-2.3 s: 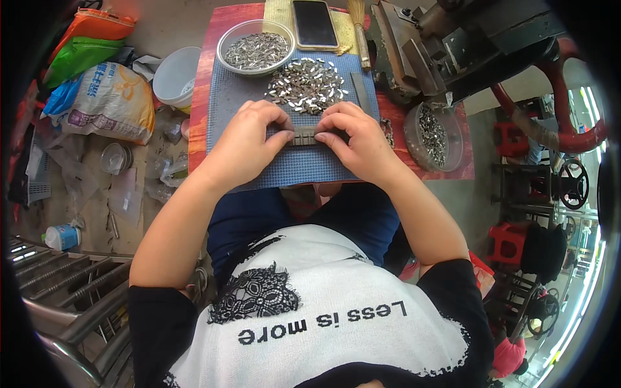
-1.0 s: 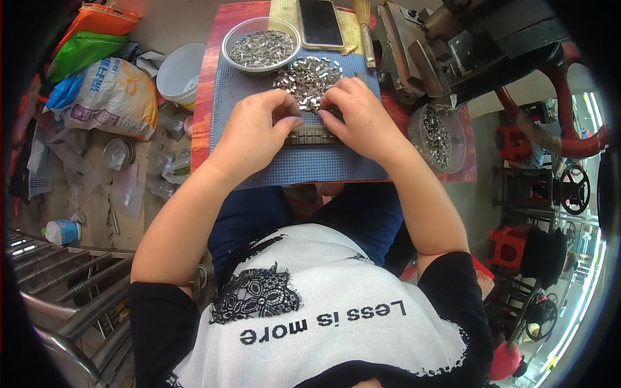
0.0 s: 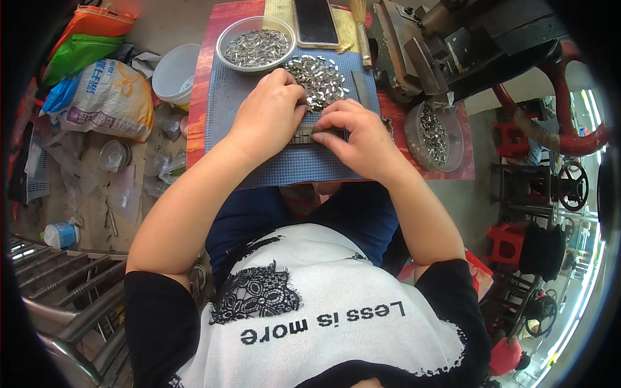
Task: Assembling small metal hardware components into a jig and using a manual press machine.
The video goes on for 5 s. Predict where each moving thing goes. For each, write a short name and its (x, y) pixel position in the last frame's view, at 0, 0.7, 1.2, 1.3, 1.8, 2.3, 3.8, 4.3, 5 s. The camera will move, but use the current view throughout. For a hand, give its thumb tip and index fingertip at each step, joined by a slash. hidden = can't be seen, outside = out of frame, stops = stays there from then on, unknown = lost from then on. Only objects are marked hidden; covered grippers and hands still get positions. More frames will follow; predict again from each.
left hand: (300, 107)/(298, 99) (286, 117)/(284, 108) (278, 145)/(273, 128) (279, 143)/(274, 126) (261, 60)/(268, 41) (267, 55)/(266, 44) (262, 38)/(262, 31) (257, 41)/(244, 36) (261, 101)/(252, 91)
right hand: (320, 136)/(322, 130) (312, 138)/(312, 129) (342, 126)/(352, 120) (337, 130)/(349, 123) (339, 128)/(351, 128) (270, 40)/(283, 44) (252, 26)/(260, 31) (252, 25)/(259, 30) (280, 95)/(287, 95)

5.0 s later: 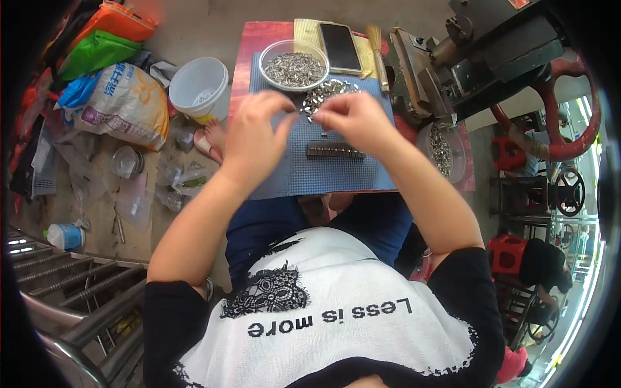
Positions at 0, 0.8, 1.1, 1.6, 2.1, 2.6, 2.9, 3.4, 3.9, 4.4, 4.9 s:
slotted dark metal jig bar: (335, 151) (313, 145) (315, 149) (315, 149) (321, 149) (326, 150) (327, 149) (332, 150) stops
left hand: (296, 118)/(289, 109) (312, 154)/(298, 139) (314, 156)/(302, 147) stops
right hand: (312, 115)/(316, 115) (308, 143)/(315, 136) (320, 144)/(324, 138) (321, 144)/(324, 139) (333, 145)/(336, 139) (341, 144)/(345, 139) (342, 146)/(346, 139) (361, 147)/(363, 142) (342, 125)/(345, 121) (353, 148)/(354, 142) (320, 69)/(323, 63)

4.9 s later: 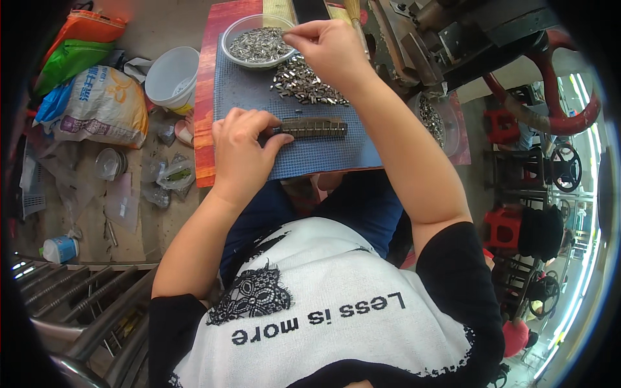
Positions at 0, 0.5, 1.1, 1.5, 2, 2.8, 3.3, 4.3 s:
slotted dark metal jig bar: (309, 129) (275, 137) (261, 138) (248, 141) (277, 134) (303, 126) (305, 130) (411, 54)
flat gray metal strip: (356, 77) (356, 77) (356, 77) (356, 77) (337, 94) (306, 122) (307, 123) (417, 50)
left hand: (285, 138)/(274, 130) (247, 148)/(236, 138) (237, 149)/(224, 141) (222, 151)/(209, 143) (253, 143)/(239, 137) (276, 123)/(275, 122) (284, 133)/(275, 126) (425, 89)/(396, 19)
right hand: (288, 41)/(291, 34) (329, 122)/(333, 116) (277, 44)/(287, 35) (301, 121)/(302, 113) (335, 59)/(339, 62) (327, 131)/(323, 115) (325, 136)/(321, 119) (426, 63)/(430, 63)

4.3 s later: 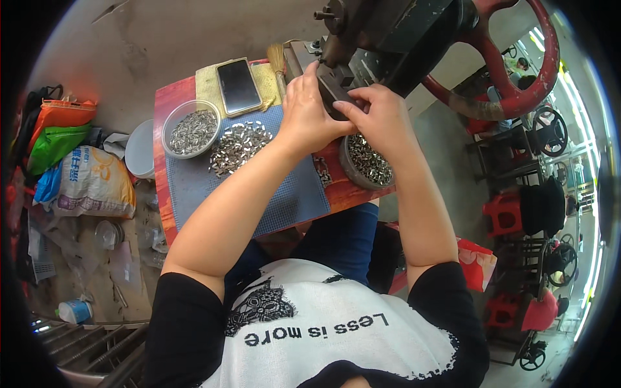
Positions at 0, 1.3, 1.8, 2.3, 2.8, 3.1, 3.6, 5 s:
slotted dark metal jig bar: (332, 95) (329, 80) (326, 85) (339, 95) (385, 149) (353, 159) (284, 184) (253, 200)
flat gray metal strip: (332, 91) (328, 77) (325, 83) (339, 92) (383, 141) (345, 140) (294, 141) (294, 141)
left hand: (356, 125)/(311, 62) (346, 102)/(300, 37) (349, 112)/(302, 46) (357, 127)/(309, 51) (375, 177)/(388, 95) (313, 173)/(292, 112) (233, 161)/(231, 151) (234, 204)/(232, 199)
right hand: (346, 101)/(355, 96) (529, 69)/(537, 68) (506, 91)/(515, 91) (482, 97)/(496, 105) (393, 138)/(386, 138) (387, 131)/(384, 131) (291, 191)/(286, 172) (275, 196)/(273, 187)

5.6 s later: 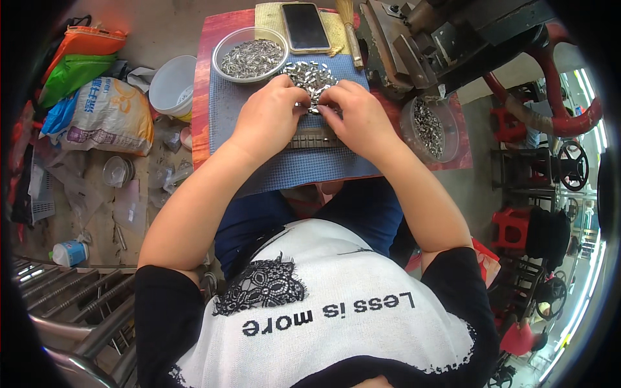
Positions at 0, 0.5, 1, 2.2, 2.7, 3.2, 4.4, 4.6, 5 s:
slotted dark metal jig bar: (312, 141) (312, 141) (303, 141) (298, 140) (312, 142) (320, 140) (314, 141) (312, 140) (298, 137)
left hand: (298, 110)/(303, 102) (294, 119)/(295, 111) (291, 116)/(291, 110) (290, 115)/(288, 107) (297, 143)/(296, 134) (298, 141)/(297, 137) (289, 151)/(284, 136) (284, 150)/(278, 132) (271, 114)/(269, 103)
right hand: (323, 111)/(325, 106) (323, 127)/(324, 118) (323, 144)/(326, 140) (315, 141)/(316, 134) (315, 115)/(316, 110) (341, 135)/(343, 128) (345, 143)/(344, 136) (345, 141)/(343, 131) (321, 144)/(325, 127)

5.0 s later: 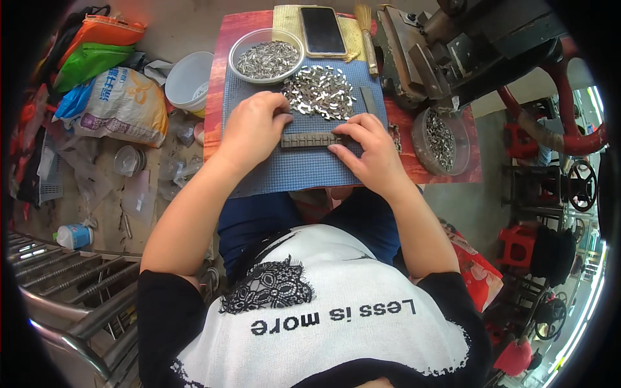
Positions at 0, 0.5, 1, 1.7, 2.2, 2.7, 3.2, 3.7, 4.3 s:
left hand: (288, 116)/(286, 105) (274, 70)/(283, 50) (279, 63)/(281, 55) (276, 58)/(275, 49) (269, 72)/(268, 58) (283, 65)/(283, 57) (278, 60)/(283, 47) (274, 53)/(280, 43) (274, 52)/(266, 48)
right hand: (334, 150)/(339, 133) (340, 152)/(343, 136) (300, 60)/(307, 61) (267, 50)/(278, 55) (288, 51)/(297, 48) (283, 51)/(295, 54) (273, 45)/(284, 49) (266, 42)/(282, 49) (268, 41)/(278, 44)

